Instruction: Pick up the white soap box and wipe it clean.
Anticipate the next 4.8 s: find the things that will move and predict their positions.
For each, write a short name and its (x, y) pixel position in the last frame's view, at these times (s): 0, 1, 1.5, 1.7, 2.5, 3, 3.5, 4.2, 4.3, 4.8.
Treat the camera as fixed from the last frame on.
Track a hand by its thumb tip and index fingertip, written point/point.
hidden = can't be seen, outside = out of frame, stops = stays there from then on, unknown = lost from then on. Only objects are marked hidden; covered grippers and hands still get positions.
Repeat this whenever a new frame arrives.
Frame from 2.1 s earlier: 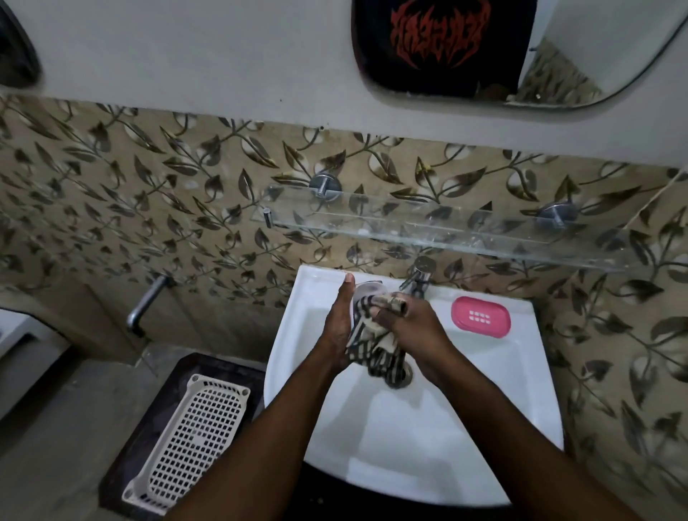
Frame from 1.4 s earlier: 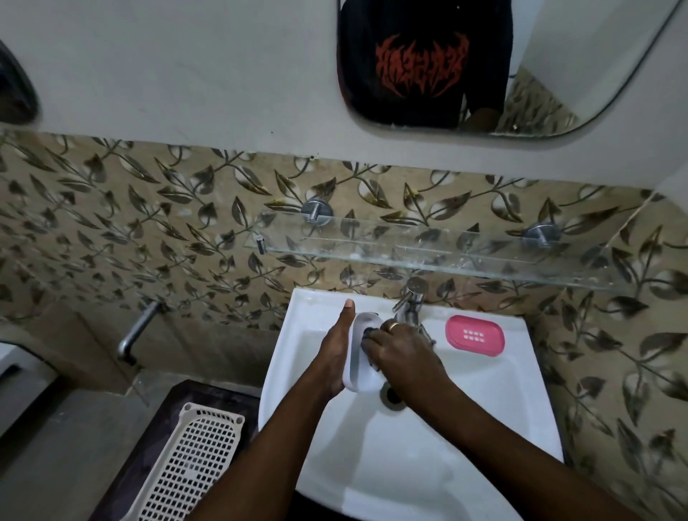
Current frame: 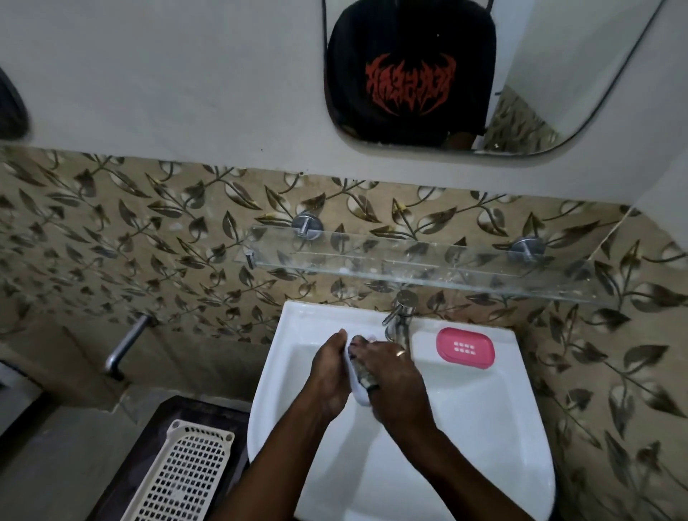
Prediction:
white soap box lid with pink floral label: (358, 371) (355, 348) (357, 352) (368, 362) (365, 367) (357, 371) (342, 344) (333, 333) (315, 337) (280, 344)
checkered rag: (364, 368) (364, 384) (390, 401) (383, 376) (372, 369) (358, 331) (377, 366) (339, 390) (345, 384) (359, 330)
left hand: (345, 333)/(372, 343) (327, 321)/(351, 328) (328, 324)/(356, 329) (348, 328)/(373, 335) (356, 332)/(378, 339) (338, 324)/(362, 336) (306, 307)/(334, 313) (305, 325)/(325, 327) (282, 332)/(299, 327) (248, 339)/(263, 333)
right hand: (364, 375)/(357, 349) (365, 395)/(349, 363) (396, 391)/(383, 363) (387, 388)/(367, 361) (374, 383)/(354, 348) (358, 331)/(342, 315) (372, 344)/(370, 336) (342, 366)/(345, 357) (351, 361)/(354, 350) (321, 331)/(331, 307)

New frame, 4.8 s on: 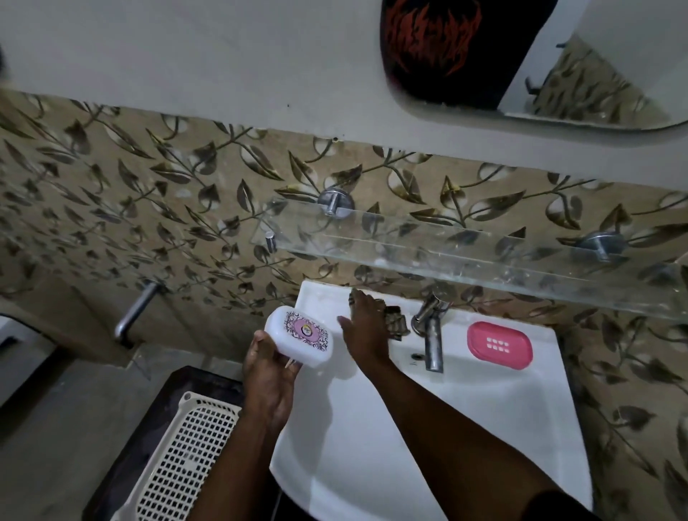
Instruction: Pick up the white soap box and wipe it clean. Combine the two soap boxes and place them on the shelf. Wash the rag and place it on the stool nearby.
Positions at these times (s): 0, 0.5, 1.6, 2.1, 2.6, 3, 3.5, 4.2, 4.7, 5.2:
white soap box lid with pink floral label: (300, 335) (360, 349) (537, 357) (476, 380) (440, 338) (433, 340) (479, 254) (472, 236) (478, 237) (478, 237)
pink soap box base: (499, 345) (499, 345) (507, 346) (457, 352) (430, 365) (422, 361) (471, 284) (464, 260) (470, 263) (470, 263)
checkered rag: (385, 319) (367, 320) (367, 320) (367, 320) (367, 320) (367, 320) (367, 320) (367, 320) (366, 317) (351, 316)
left hand: (265, 328)/(281, 321) (336, 321)/(361, 327) (493, 357)/(480, 334) (466, 324)/(445, 300) (419, 316)/(420, 298) (412, 312)/(424, 299) (467, 267)/(427, 240) (404, 245)/(382, 244) (316, 344)/(320, 356) (321, 323)/(329, 319)
right hand: (343, 319)/(355, 292) (341, 376)/(373, 322) (538, 345)/(533, 345) (474, 375)/(471, 368) (430, 347)/(453, 314) (437, 355)/(454, 311) (495, 308)/(525, 248) (496, 259)/(535, 221) (379, 325)/(403, 323) (351, 314)/(361, 315)

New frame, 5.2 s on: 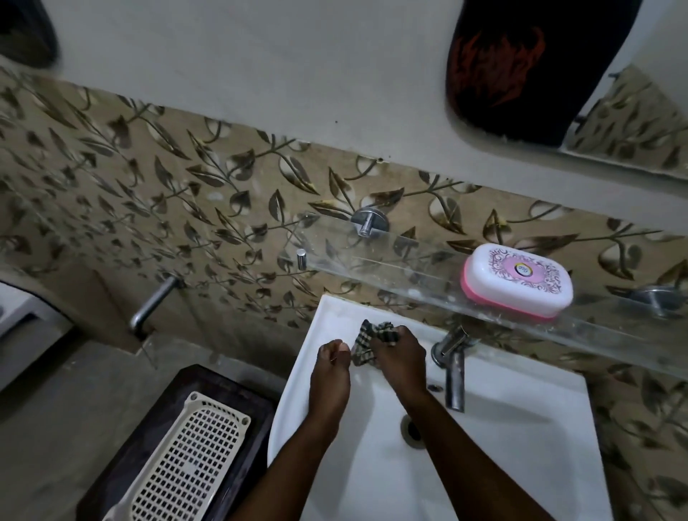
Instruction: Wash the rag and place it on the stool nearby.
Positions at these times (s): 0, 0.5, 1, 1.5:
checkered rag: (372, 341) (326, 388) (306, 389) (159, 463)
left hand: (341, 344)/(348, 341) (306, 358)/(344, 353) (256, 414)/(295, 384) outside/(131, 473)
right hand: (372, 338)/(381, 339) (334, 366)/(353, 351) (352, 335)/(339, 346) (189, 404)/(201, 401)

